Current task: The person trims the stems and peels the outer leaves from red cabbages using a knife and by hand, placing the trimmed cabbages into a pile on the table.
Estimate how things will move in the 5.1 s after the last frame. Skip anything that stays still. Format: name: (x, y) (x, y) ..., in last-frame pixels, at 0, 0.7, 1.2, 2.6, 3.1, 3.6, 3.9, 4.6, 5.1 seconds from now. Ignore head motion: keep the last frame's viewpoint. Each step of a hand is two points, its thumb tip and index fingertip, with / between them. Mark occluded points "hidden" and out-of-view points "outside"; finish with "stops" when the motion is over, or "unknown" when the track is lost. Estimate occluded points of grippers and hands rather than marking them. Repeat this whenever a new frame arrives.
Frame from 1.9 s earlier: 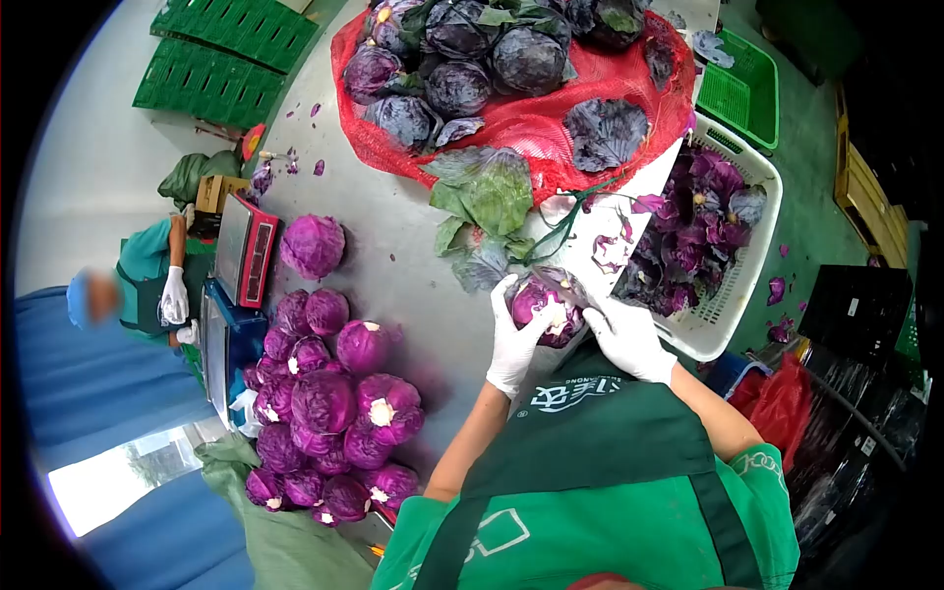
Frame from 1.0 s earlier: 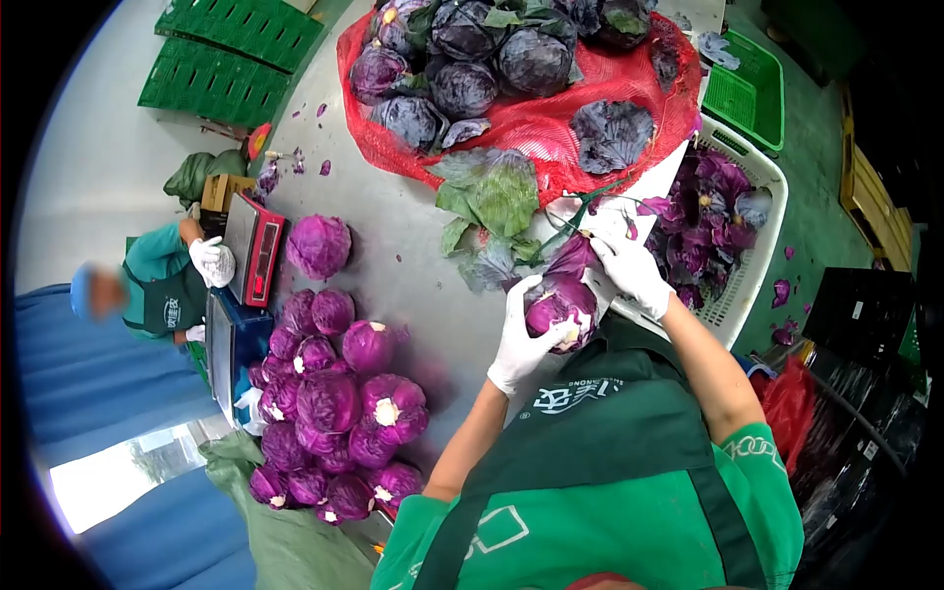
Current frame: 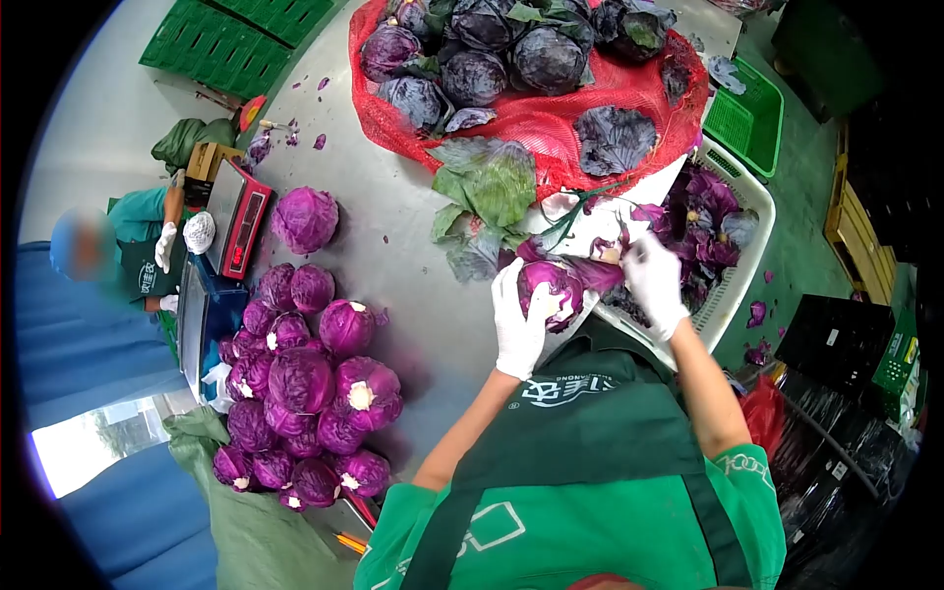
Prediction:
small red cabbage: (550, 294) (552, 292) (547, 298) (537, 298) (530, 313) (526, 297) (527, 302) (538, 298) (526, 300)
knife: (625, 245) (561, 268) (566, 267) (588, 231) (583, 254) (539, 292) (560, 298) stops
left hand: (543, 289)/(518, 261) (573, 320)/(538, 255) (566, 329)/(526, 260) (560, 320)/(503, 268) (546, 338)/(506, 281) (524, 297)/(492, 288) (531, 299)/(495, 285) (550, 331)/(516, 269) (526, 309)/(494, 284)
right hand: (629, 249)/(632, 250) (575, 291)/(583, 285) (556, 298)/(560, 263) (586, 257)/(589, 255) (585, 268)/(581, 257) (542, 325)/(543, 289) (566, 312)/(563, 300) (570, 302)/(576, 287) (557, 318)/(566, 293)

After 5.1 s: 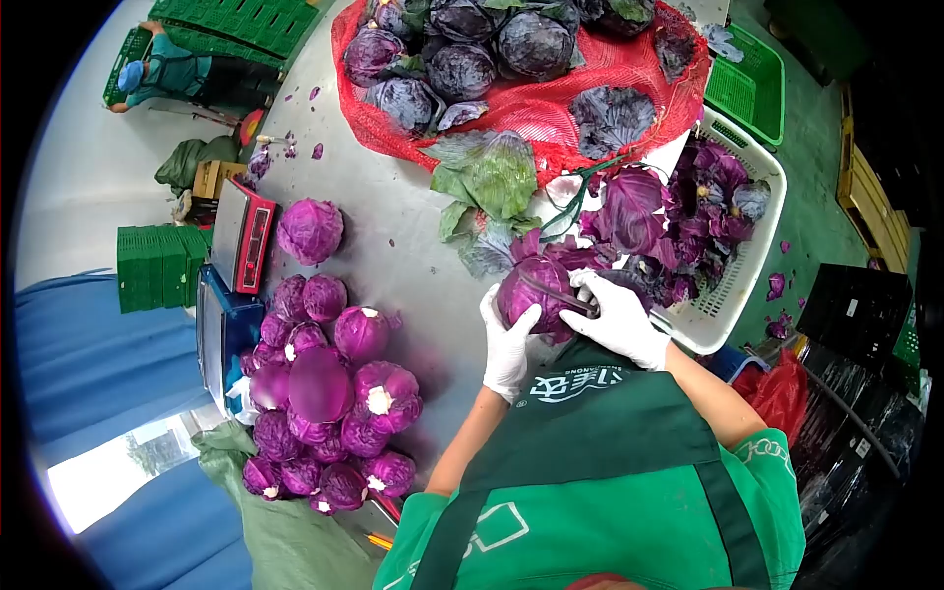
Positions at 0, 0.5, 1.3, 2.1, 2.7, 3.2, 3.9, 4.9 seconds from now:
small red cabbage: (534, 295) (540, 301) (548, 312) (533, 306) (541, 307) (548, 316) (539, 313) (546, 300)
knife: (562, 296) (566, 284) (560, 291) (584, 262) (586, 294) (578, 292) (584, 278) (555, 289)
left hand: (535, 304)/(501, 281) (551, 307)/(505, 285) (569, 333)/(533, 281) (516, 307)/(513, 282) (513, 303)/(518, 281) (560, 351)/(524, 287) (557, 347)/(529, 284) (573, 324)/(521, 269)
right hand: (565, 312)/(574, 285) (578, 303)/(582, 290) (576, 298)/(579, 280) (591, 276)/(589, 247) (567, 314)/(568, 277) (568, 307)/(567, 277) (589, 295)/(589, 283) (569, 306)/(570, 271)

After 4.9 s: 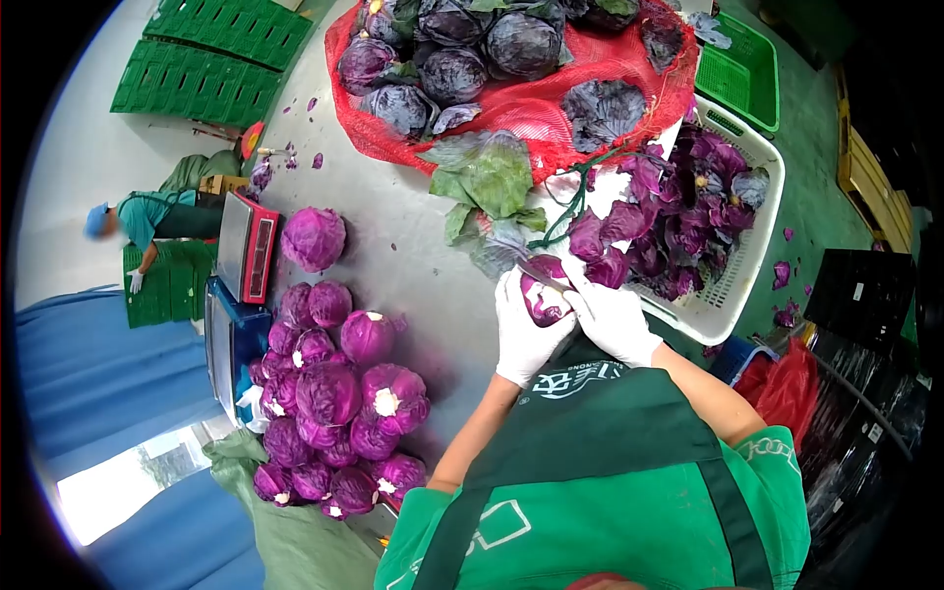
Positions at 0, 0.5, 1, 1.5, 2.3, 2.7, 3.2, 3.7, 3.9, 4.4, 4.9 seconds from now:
small red cabbage: (546, 295) (539, 299) (539, 293) (540, 293) (521, 323) (531, 298) (548, 296) (552, 292) (560, 287) (560, 286) (564, 300)
knife: (555, 283) (595, 216) (551, 293) (577, 277) (548, 296) (563, 276) (565, 268) (636, 205) (583, 263) (565, 275) (625, 200)
left hand: (574, 318)/(520, 266) (569, 318)/(504, 284) (571, 313)/(507, 281) (572, 312)/(503, 281) (513, 318)/(494, 304) (524, 291)/(514, 267) (564, 308)/(537, 265) (568, 324)/(526, 257) (576, 319)/(529, 249) (588, 315)/(538, 257) (584, 332)/(528, 268)
right hand: (569, 300)/(568, 265) (602, 240)/(600, 224) (567, 310)/(567, 272) (559, 297)/(566, 264) (536, 315)/(535, 286) (561, 300)/(556, 265) (574, 291)/(575, 269) (621, 219)/(628, 191) (581, 274)/(578, 250) (589, 288)/(577, 251) (630, 217)/(625, 197)

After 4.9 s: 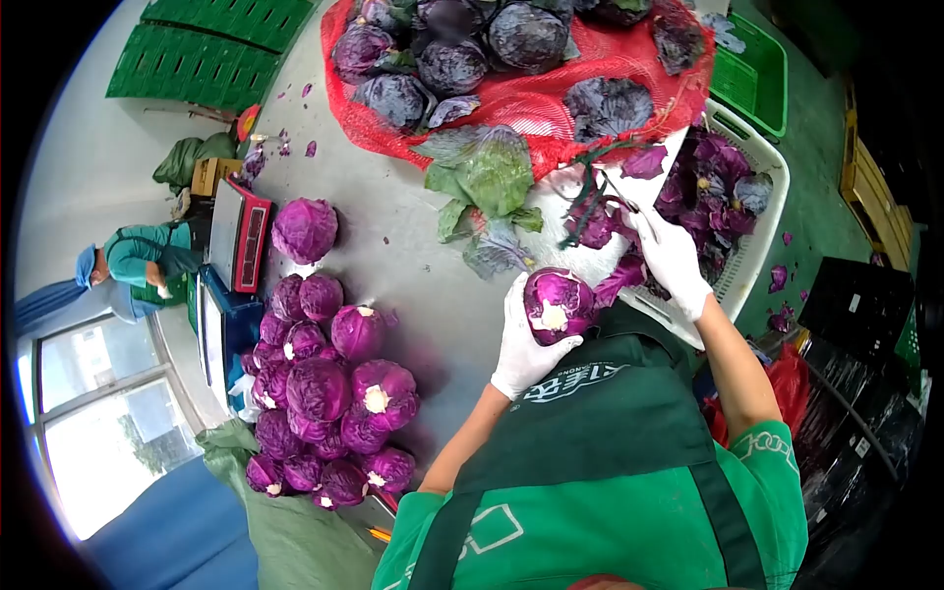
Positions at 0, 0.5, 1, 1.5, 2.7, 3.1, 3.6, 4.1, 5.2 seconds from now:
small red cabbage: (558, 307) (552, 310) (525, 317) (508, 337) (530, 291) (543, 293) (547, 293) (532, 302) (469, 368)
knife: (625, 205) (584, 278) (621, 240) (584, 266) (547, 262) (628, 215) (551, 279) (573, 250) (553, 256)
left hand: (577, 339)/(522, 273) (580, 327)/(524, 264) (566, 321)/(507, 271) (559, 320)/(489, 287) (569, 299)/(508, 260) (575, 315)/(509, 267) (577, 316)/(516, 257) (560, 329)/(506, 274) (530, 375)/(476, 306)
right hand: (630, 224)/(626, 202) (584, 300)/(567, 267) (621, 252)/(613, 235) (576, 303)/(569, 276) (564, 281)/(572, 270) (620, 223)/(629, 227) (574, 274)/(570, 264) (572, 270)/(570, 242) (554, 289)/(546, 284)

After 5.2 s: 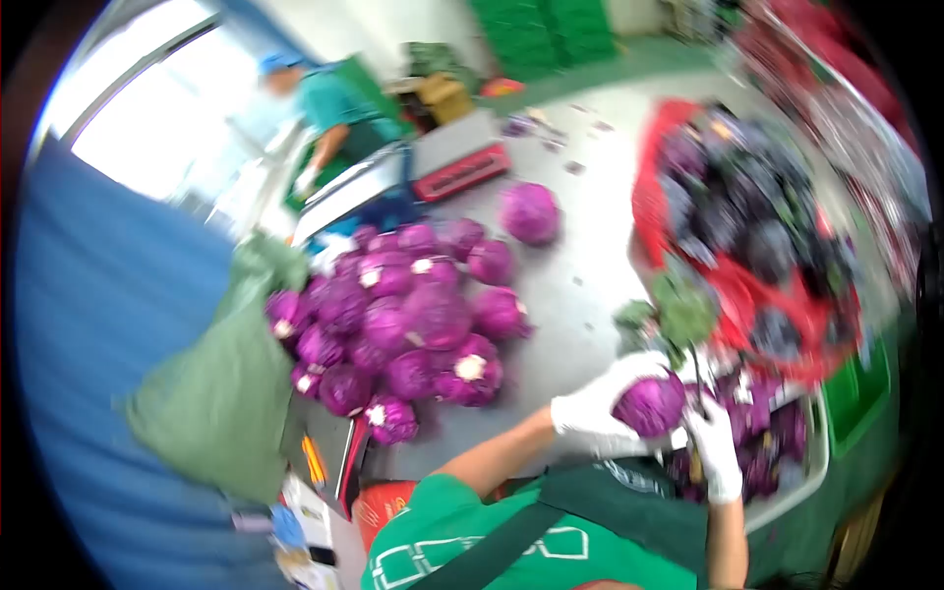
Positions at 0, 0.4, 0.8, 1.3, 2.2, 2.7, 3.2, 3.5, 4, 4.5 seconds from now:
small red cabbage: (651, 404) (651, 404) (633, 360) (635, 383) (587, 268) (525, 214) (514, 212) stops
red cabbage with dark outer leaves: (717, 224) (717, 224) (717, 224) (717, 224) (717, 224) (717, 224) (717, 224) (722, 222) (705, 307) (664, 400)
knife: (699, 391) (715, 385) (743, 366) (693, 380) (712, 371) (684, 385) (756, 411) (772, 455) (677, 404) (692, 427)
left hand: (649, 444)/(662, 376) (637, 442)/(658, 368) (592, 348)/(634, 334) (635, 407)/(648, 355) (568, 253)/(584, 251) (545, 216)/(514, 198) (722, 238)/(719, 203) (729, 244)/(715, 188) (711, 298)/(706, 276) (670, 418)/(661, 366)
right hand: (683, 411)/(678, 404) (701, 414)/(695, 402) (739, 376)/(746, 357) (662, 386)/(671, 355) (695, 382)/(696, 372) (663, 401)/(662, 376) (730, 414)/(756, 392) (749, 456)/(769, 437) (658, 419)/(656, 396) (690, 430)/(702, 412)

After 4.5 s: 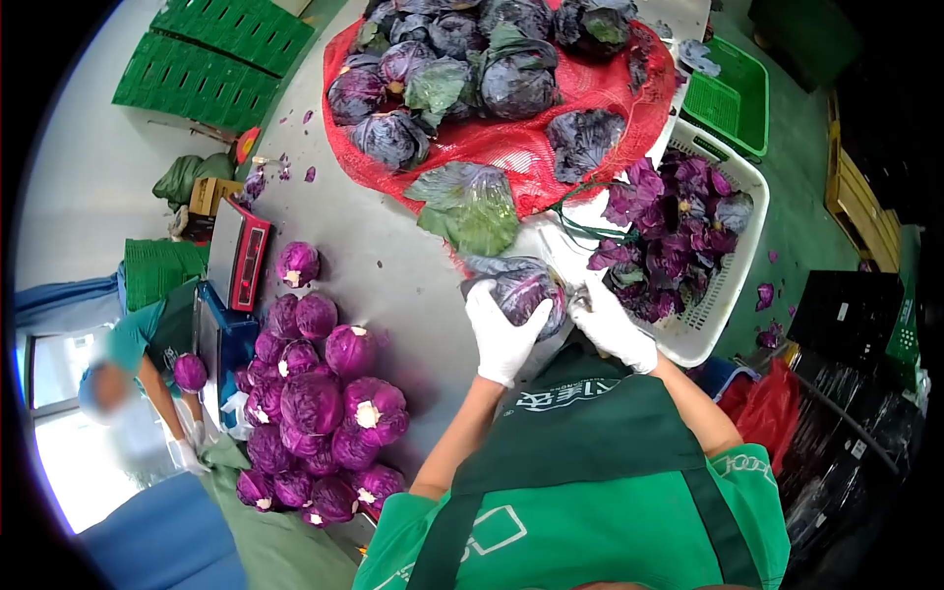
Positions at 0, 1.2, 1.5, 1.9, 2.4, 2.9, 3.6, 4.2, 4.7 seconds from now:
red cabbage with dark outer leaves: (524, 296) (519, 304) (535, 304) (519, 319) (526, 315) (524, 321) (524, 327) (522, 327) (514, 327)
knife: (572, 295) (555, 294) (575, 271) (674, 219) (551, 280) (524, 301) (567, 221) (588, 209) (524, 301)
left hand: (543, 307)/(488, 277) (540, 329)/(504, 272) (554, 332)/(516, 274) (539, 342)/(476, 304) (548, 343)/(492, 301) (551, 340)/(488, 305) (543, 351)/(490, 298) (533, 360)/(498, 301) (532, 348)/(487, 303)
right hand: (572, 301)/(569, 273) (561, 303)/(545, 262) (573, 297)/(569, 258) (676, 214)/(672, 221) (561, 305)/(557, 278) (549, 314)/(540, 288) (567, 249)/(558, 238) (595, 228)/(599, 217) (543, 316)/(533, 294)

